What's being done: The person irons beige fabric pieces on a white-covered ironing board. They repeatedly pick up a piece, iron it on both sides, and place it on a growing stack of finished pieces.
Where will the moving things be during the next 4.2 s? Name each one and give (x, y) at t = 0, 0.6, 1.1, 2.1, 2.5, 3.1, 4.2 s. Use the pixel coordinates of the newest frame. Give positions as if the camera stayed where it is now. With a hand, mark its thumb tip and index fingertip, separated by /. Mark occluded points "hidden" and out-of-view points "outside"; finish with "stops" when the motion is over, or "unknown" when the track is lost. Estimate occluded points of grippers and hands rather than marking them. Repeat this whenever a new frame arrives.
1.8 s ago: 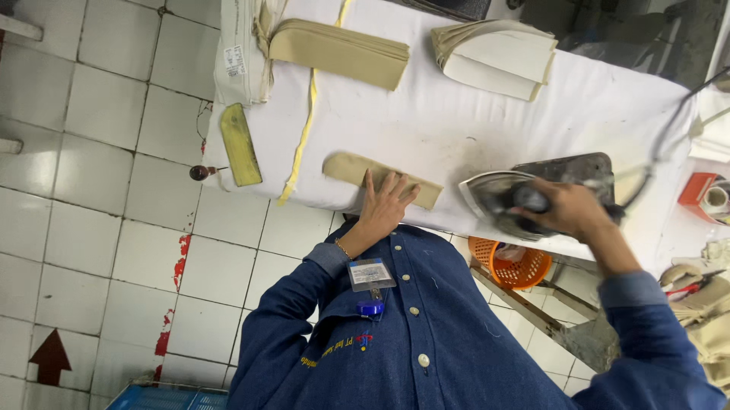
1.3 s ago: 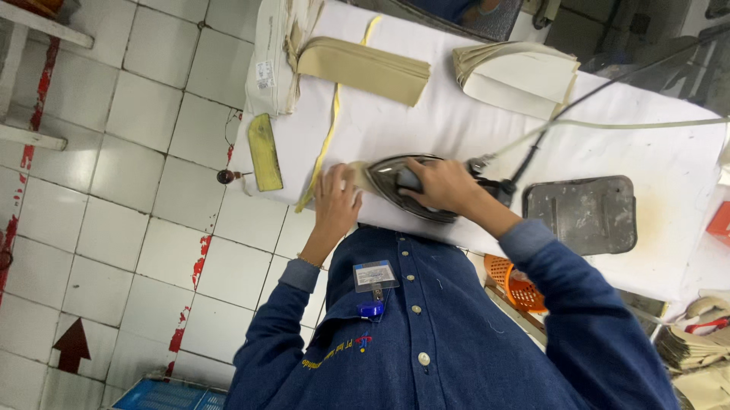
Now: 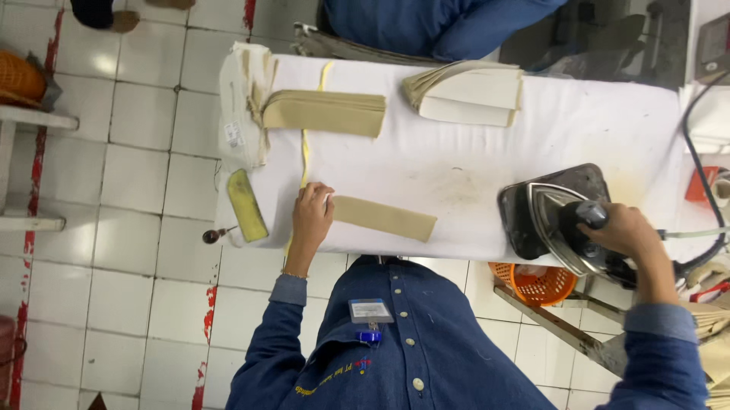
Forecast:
beige fabric piece: (379, 216) (364, 208) (320, 115) (318, 123) stops
beige fabric piece: (468, 96) (468, 96) (468, 96) (460, 87) (401, 207) (384, 220) (370, 214)
left hand: (328, 198)/(332, 193) (324, 196)/(325, 189) (268, 108)/(258, 96) (387, 210)/(384, 194) (406, 204)/(411, 202) (372, 213)/(377, 207) (389, 226)/(393, 206)
right hand: (584, 230)/(589, 219) (407, 219)/(409, 211) (367, 116)/(380, 114) (459, 97)/(460, 96) (418, 208)/(410, 200) (403, 220)/(401, 213) (421, 202)/(417, 186)

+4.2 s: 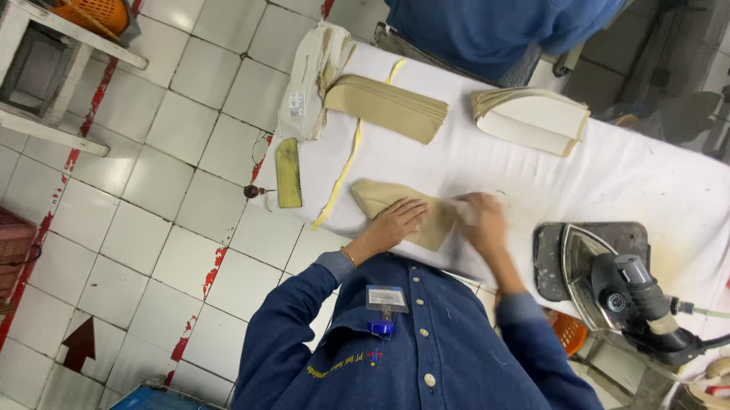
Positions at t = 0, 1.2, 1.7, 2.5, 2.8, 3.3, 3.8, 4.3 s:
steam iron: (616, 288) (458, 225) (414, 208) (602, 275) (598, 272) (603, 279) stops
beige fabric piece: (405, 213) (392, 201) (361, 196) (407, 210) (407, 211) (433, 222) (428, 215) (417, 211)
left hand: (420, 229)/(430, 211) (386, 211)/(376, 182) (340, 193)/(338, 178) (370, 199)/(361, 187) (384, 206)/(366, 185) (386, 198)/(382, 192) (376, 202)/(376, 185) (360, 197)/(361, 179)
right hand: (458, 215)/(458, 198) (433, 230)/(443, 207) (406, 217)/(402, 187) (594, 266)/(604, 255) (573, 251)/(619, 231) (462, 225)/(462, 230) (469, 210)/(457, 216) (465, 221)/(458, 213)

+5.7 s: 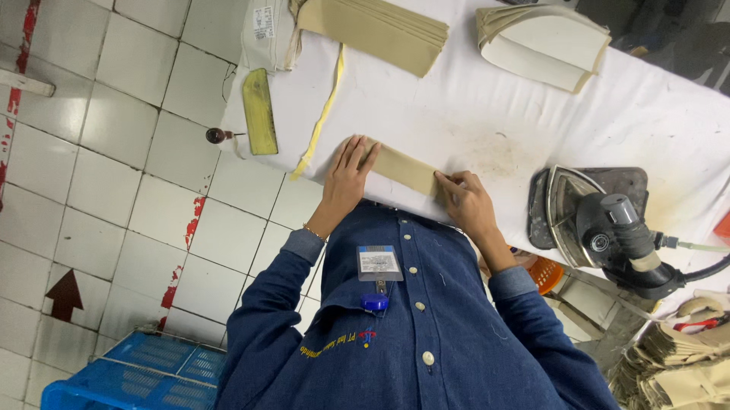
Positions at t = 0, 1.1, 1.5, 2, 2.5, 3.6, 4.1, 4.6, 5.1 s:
steam iron: (601, 228) (524, 209) (437, 166) (377, 145) (460, 195) (615, 221) stops
beige fabric piece: (401, 167) (393, 165) (363, 149) (417, 190) (417, 190) (374, 99) (367, 34) (365, 42) (365, 42)
left hand: (365, 164)/(381, 145) (412, 200)/(431, 189) (354, 174)/(357, 159) (425, 288)/(456, 308) (332, 179)/(331, 162) (322, 81)/(325, 77) (309, 23)/(311, 16) (320, 59)/(305, 34) (322, 85)/(314, 68)
right hand: (445, 191)/(436, 177) (519, 225)/(538, 201) (410, 176)/(420, 148) (349, 170)/(342, 133) (455, 191)/(455, 165) (424, 127)/(428, 123) (419, 64)/(433, 67) (529, 56)/(544, 38) (535, 57)/(533, 50)

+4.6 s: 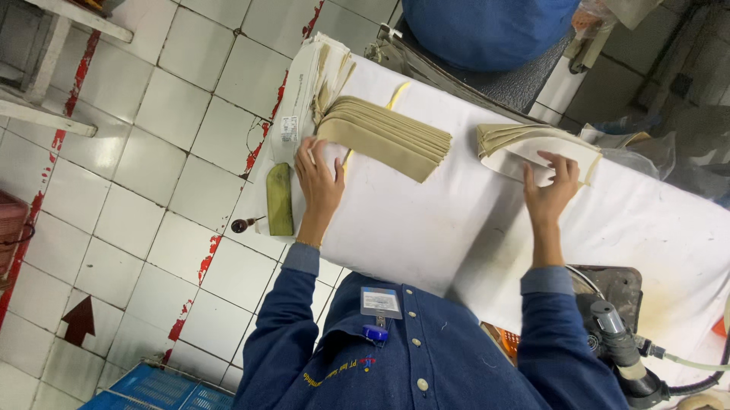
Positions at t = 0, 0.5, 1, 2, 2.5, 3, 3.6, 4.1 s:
steam iron: (614, 342) (614, 342) (614, 342) (614, 342) (586, 333) (558, 321) (417, 267) (435, 278)
beige fabric piece: (538, 157) (539, 152) (542, 173) (421, 283) (400, 271) (402, 271) (367, 289) (367, 289)
left hand: (337, 159)/(325, 142) (338, 182)/(331, 170) (360, 196)/(360, 185) (406, 245)/(414, 247) (397, 256)/(410, 248) (408, 271)/(424, 238) (341, 228)/(334, 212) (344, 237)/(342, 226)
right hand: (527, 164)/(541, 153) (535, 159)/(532, 154) (543, 179)/(536, 174) (432, 250)/(430, 252) (592, 311)/(623, 295) (545, 324)/(568, 301) (392, 273)/(403, 244) (426, 284)/(428, 256)

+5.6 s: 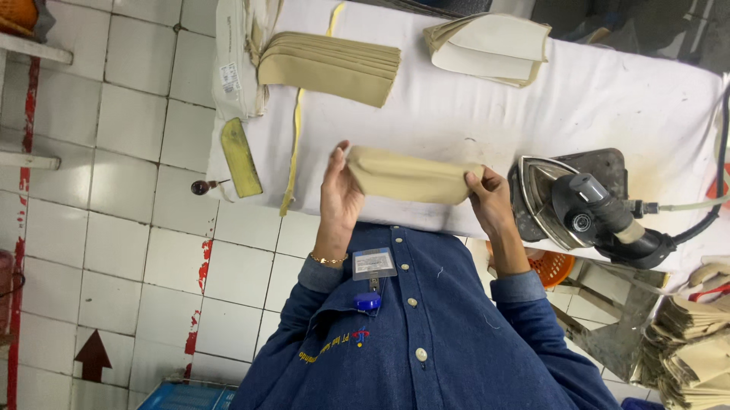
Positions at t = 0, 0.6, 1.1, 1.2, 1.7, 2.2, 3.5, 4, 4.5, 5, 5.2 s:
steam iron: (576, 207) (576, 207) (576, 207) (576, 207) (576, 207) (571, 201) (360, 156) (366, 160) (424, 199) (574, 208) (570, 207)
beige fabric piece: (413, 177) (404, 177) (377, 172) (376, 173) (372, 172) (372, 173) (403, 194) (403, 194) (403, 194) (377, 174) (381, 174)
left hand: (339, 153)/(345, 143) (353, 155)/(354, 159) (350, 171)/(361, 155) (347, 176)/(359, 158) (388, 203)/(401, 184) (396, 203)/(412, 185) (297, 178)/(297, 172) (280, 189)/(277, 185) (296, 199)/(295, 194) (320, 169)/(324, 160) (336, 153)/(338, 142)
right hand: (467, 173)/(465, 171) (460, 180)/(466, 173) (421, 190)/(407, 180) (419, 191)/(410, 181) (424, 196)/(417, 182) (560, 191)/(587, 192) (345, 174)/(325, 151) (359, 172)/(336, 154) (420, 204)/(409, 180) (582, 206)/(579, 191) (558, 202)/(585, 172)

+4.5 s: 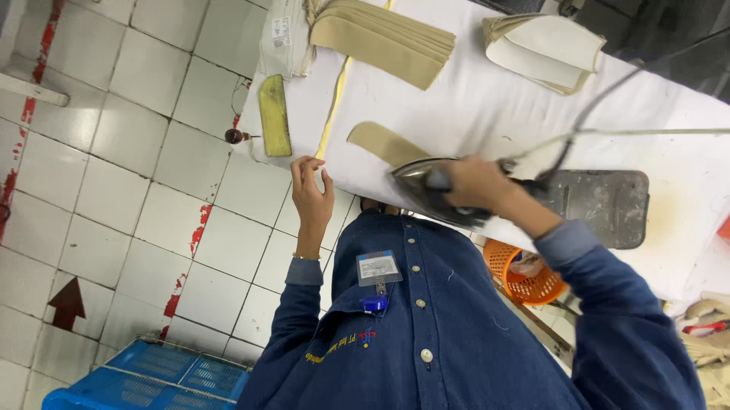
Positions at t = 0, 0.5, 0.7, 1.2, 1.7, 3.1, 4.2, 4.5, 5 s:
steam iron: (454, 190) (596, 224) (594, 222) (602, 221) (602, 221) (602, 221) (564, 212) (477, 178) (427, 157)
beige fabric piece: (388, 146) (410, 160) (410, 162) (384, 121) (377, 55) stops
beige fabric piece: (544, 51) (544, 51) (544, 51) (544, 51) (544, 51) (418, 193) (411, 164) (401, 152) (370, 141)
left hand: (324, 171)/(323, 166) (353, 145)/(359, 137) (369, 133)/(374, 122) (335, 99)/(337, 96) (328, 40)/(311, 4) (400, 186)/(403, 172) (420, 189)/(438, 150) (409, 163)/(391, 119) (341, 131)/(322, 110)
right hand: (446, 196)/(438, 171) (603, 224)/(602, 210) (581, 216)/(612, 190) (435, 139)/(442, 142) (442, 86)/(449, 83) (440, 187)/(438, 181) (552, 220)/(574, 206) (453, 187)/(464, 163) (416, 174)/(397, 139)

